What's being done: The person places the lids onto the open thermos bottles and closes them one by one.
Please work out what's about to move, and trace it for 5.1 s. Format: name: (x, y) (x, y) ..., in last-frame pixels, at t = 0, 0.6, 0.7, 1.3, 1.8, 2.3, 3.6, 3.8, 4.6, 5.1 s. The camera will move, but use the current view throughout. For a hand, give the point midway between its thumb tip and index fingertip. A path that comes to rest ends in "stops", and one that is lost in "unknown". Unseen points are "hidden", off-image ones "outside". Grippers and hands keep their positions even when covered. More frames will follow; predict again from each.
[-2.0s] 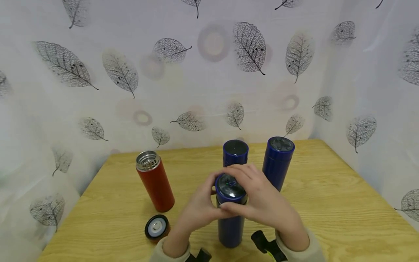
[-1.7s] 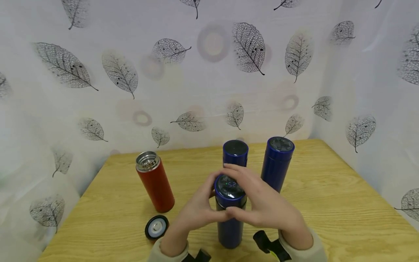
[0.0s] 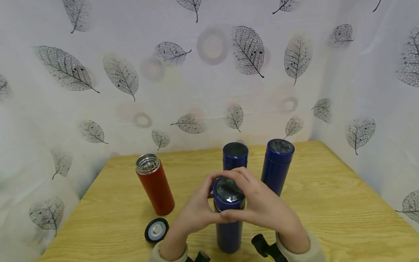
blue thermos bottle: (228, 229) (228, 229) (228, 229) (227, 229) (226, 229) (225, 228) (222, 221) (217, 216) (194, 187) (190, 183)
blue thermos lid: (228, 193) (229, 193) (228, 193) (226, 193) (226, 192) (224, 190) (219, 185) (215, 181) (189, 157) (188, 156)
left hand: (230, 194) (229, 192) (229, 192) (231, 195) (224, 191) (225, 190) (222, 193) (217, 188) (188, 166) (181, 165)
right hand: (219, 194) (224, 191) (224, 191) (219, 192) (221, 190) (218, 188) (214, 184) (213, 182) (214, 185) (212, 186)

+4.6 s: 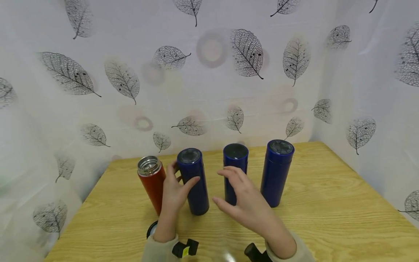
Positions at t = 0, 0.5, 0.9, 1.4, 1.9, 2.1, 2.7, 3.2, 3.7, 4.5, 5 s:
blue thermos bottle: (195, 188) (186, 180) stops
red thermos bottle: (154, 186) (154, 186) (154, 186) (154, 186) (154, 186) (154, 186) (154, 186) (155, 188) (156, 189) (175, 207) (199, 211)
red thermos lid: (151, 231) (151, 231) (151, 231) (151, 231) (151, 231) (151, 231) (154, 237) (179, 225) (197, 204) (217, 187) (225, 183)
left hand: (189, 168) (182, 167) (153, 173) (119, 183) (112, 183) (116, 183) (131, 174) (145, 168) (148, 171) (174, 188) (199, 194)
right hand: (215, 186) (213, 187) (198, 190) (164, 190) (136, 234) (142, 246) (163, 244) (185, 227) (203, 206) (220, 188) (224, 185)

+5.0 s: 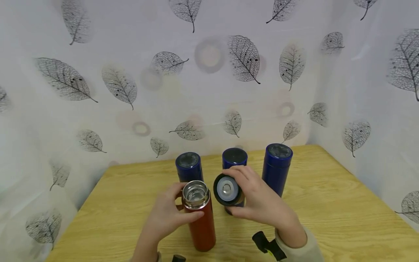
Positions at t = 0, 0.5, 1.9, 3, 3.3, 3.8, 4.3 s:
red thermos bottle: (200, 218) (212, 219) (217, 227) stops
red thermos lid: (228, 190) (230, 188) (216, 190) stops
left hand: (199, 200) (212, 200) (214, 200) stops
right hand: (225, 191) (224, 189) (208, 196) (209, 195) (209, 197) (206, 195) (206, 192)

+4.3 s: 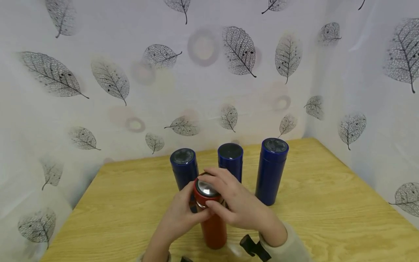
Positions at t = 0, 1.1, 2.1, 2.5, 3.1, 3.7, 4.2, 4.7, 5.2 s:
left hand: (211, 194) (211, 196) (210, 199) (209, 196) (210, 199) (211, 200) stops

